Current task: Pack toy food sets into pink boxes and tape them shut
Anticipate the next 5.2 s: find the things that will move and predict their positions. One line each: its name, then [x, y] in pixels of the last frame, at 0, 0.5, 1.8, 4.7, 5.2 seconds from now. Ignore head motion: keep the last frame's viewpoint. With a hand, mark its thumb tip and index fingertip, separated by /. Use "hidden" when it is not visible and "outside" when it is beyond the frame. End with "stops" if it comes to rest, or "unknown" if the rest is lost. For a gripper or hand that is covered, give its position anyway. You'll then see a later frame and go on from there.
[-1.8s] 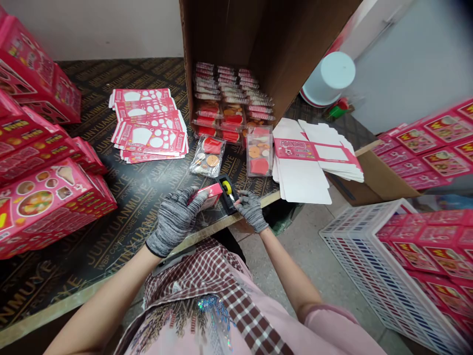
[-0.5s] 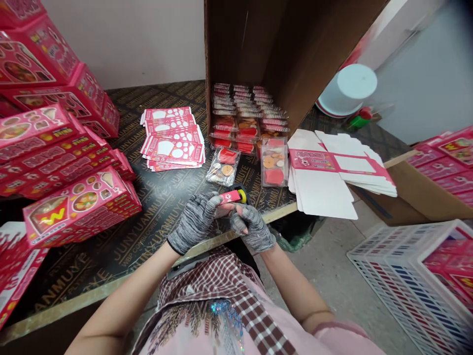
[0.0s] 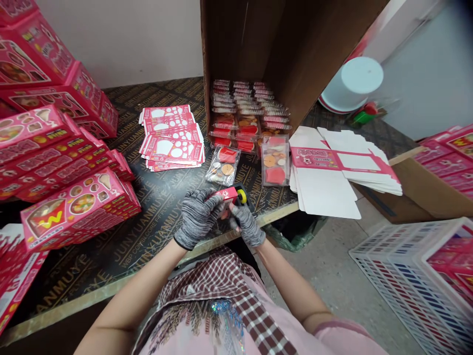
pink toy food box: [226, 197] [198, 213] [76, 199] stops
pink toy food box: [173, 151] [173, 151] hidden [195, 198] [200, 199]
clear toy food tray: [223, 166] [223, 166] [223, 166] [248, 213] [255, 208]
left hand: [222, 203]/[221, 198] [172, 237]/[174, 227] [47, 239]/[49, 226] [204, 218]/[203, 185] [209, 217]/[221, 190]
right hand: [230, 205]/[231, 223] [226, 203]/[215, 207] unknown

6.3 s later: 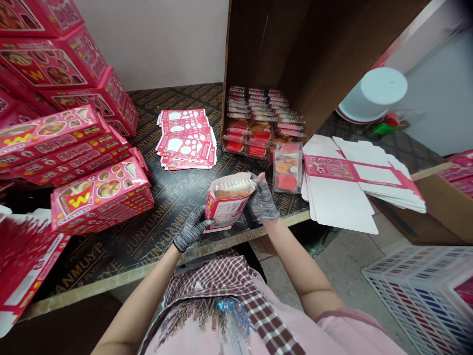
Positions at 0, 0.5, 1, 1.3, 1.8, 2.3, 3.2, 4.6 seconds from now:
pink toy food box: [228, 201] [213, 213] [210, 218] [209, 218] [223, 208] [226, 207] [229, 207] [219, 213]
clear toy food tray: [232, 189] [214, 202] hidden hidden hidden hidden hidden hidden
left hand: [215, 223]/[212, 211] [198, 201]/[202, 197] [197, 203]/[194, 202] [195, 214]/[195, 210] [212, 207]/[220, 194] [220, 205]/[225, 197] [218, 211]/[225, 203] [203, 201]/[206, 194]
right hand: [253, 179]/[236, 182] [233, 189]/[228, 181] [226, 194]/[223, 200] [223, 203]/[221, 203] [268, 211]/[268, 208] [264, 220]/[265, 221] [237, 211]/[221, 211] [234, 191]/[225, 187]

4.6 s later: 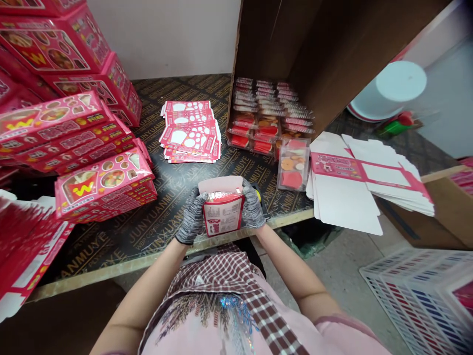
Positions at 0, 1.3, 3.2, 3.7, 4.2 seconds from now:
pink toy food box: [222, 207] [236, 199] [236, 206] [171, 183] [95, 178]
left hand: [207, 194]/[210, 187] [228, 202]/[237, 193] [231, 204]/[234, 195] [137, 195]/[112, 170] [135, 188]/[123, 169]
right hand: [239, 185]/[229, 180] [263, 212]/[266, 213] [243, 214]/[247, 197] [217, 201]/[219, 180] [195, 165]/[196, 150]

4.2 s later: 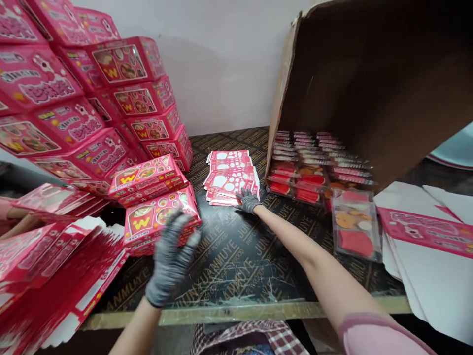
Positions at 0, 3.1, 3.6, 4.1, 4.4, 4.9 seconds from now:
pink toy food box: [231, 183] [234, 260] [224, 312] [226, 304] [219, 294] [255, 269]
clear toy food tray: hidden [282, 275] [311, 345] [310, 349] [289, 306] [241, 224]
left hand: [192, 235]/[187, 217] [248, 276]/[228, 236] [232, 318]/[237, 280] [236, 332]/[243, 276] [240, 325]/[240, 272] [255, 275]/[252, 233]
right hand: [236, 208]/[237, 194] [293, 272]/[287, 250] [272, 323]/[266, 308] [267, 318]/[269, 306] [296, 300]/[269, 270] [273, 278]/[256, 249]

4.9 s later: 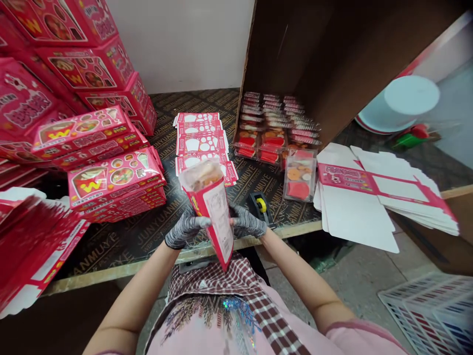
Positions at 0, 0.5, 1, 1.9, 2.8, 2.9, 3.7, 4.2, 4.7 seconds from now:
pink toy food box: [211, 210] [232, 196] [229, 199] [222, 215] [221, 220] [221, 221] [232, 205] [240, 208] [239, 206]
clear toy food tray: [202, 178] [235, 158] [233, 176] [222, 200] hidden hidden hidden hidden hidden
left hand: [212, 216]/[213, 186] [216, 216]/[221, 201] [220, 221]/[219, 209] [198, 198]/[213, 197] [211, 206]/[208, 201] [209, 206]/[207, 203] [220, 202]/[231, 193] [230, 211]/[239, 202] [229, 205]/[238, 196]
right hand: [229, 218]/[218, 201] [236, 212]/[234, 200] [233, 209]/[233, 198] [239, 190]/[236, 183] [238, 198]/[235, 199] [236, 198]/[234, 199] [284, 210]/[283, 210] [273, 221]/[272, 222] [275, 228]/[275, 233]

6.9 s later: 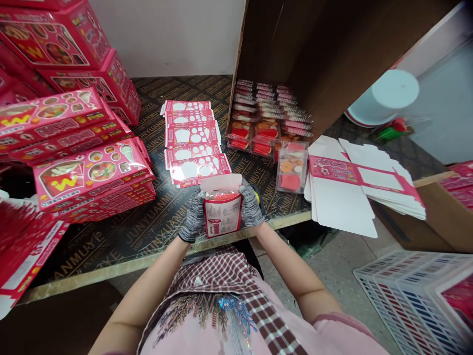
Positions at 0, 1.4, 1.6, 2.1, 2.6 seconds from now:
pink toy food box: [222, 206] [239, 217] [232, 214] [243, 205] [242, 203]
left hand: [205, 195]/[209, 187] [226, 213]/[240, 205] [220, 209]/[234, 197] [231, 211]/[244, 204] [229, 204]/[240, 197]
right hand: [238, 184]/[232, 179] [282, 235]/[242, 215] [286, 210]/[268, 191] [266, 210]/[266, 212] [269, 219]/[270, 226]

